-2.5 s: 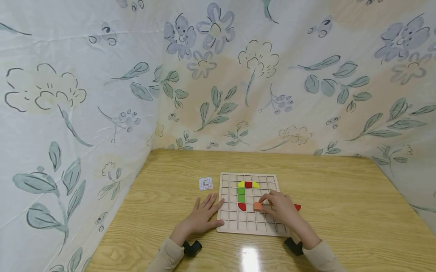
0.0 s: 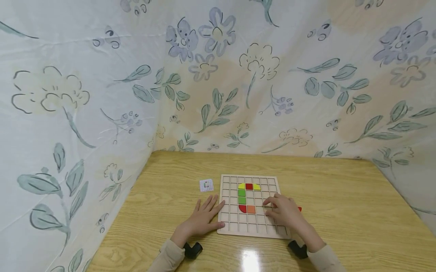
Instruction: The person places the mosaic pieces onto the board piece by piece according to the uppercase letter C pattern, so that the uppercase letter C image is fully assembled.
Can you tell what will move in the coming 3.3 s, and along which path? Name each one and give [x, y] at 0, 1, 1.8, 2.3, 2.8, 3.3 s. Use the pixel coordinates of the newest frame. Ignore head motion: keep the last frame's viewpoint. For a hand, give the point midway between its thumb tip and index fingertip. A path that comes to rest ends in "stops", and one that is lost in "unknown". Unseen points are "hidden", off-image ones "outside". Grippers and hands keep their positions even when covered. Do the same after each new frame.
right hand: [266, 210] [286, 205] [298, 209] [298, 210] [297, 211] [292, 209]

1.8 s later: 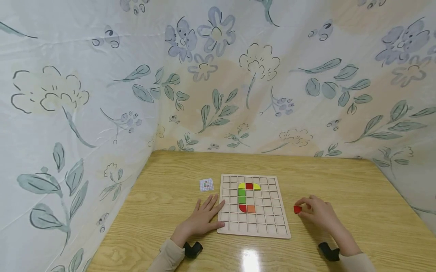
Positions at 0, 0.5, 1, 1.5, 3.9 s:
red quarter-circle mosaic piece: [298, 209] [297, 209] [296, 211] [290, 210] [261, 207]
right hand: [298, 210] [298, 211] [296, 213] [292, 211] [261, 209]

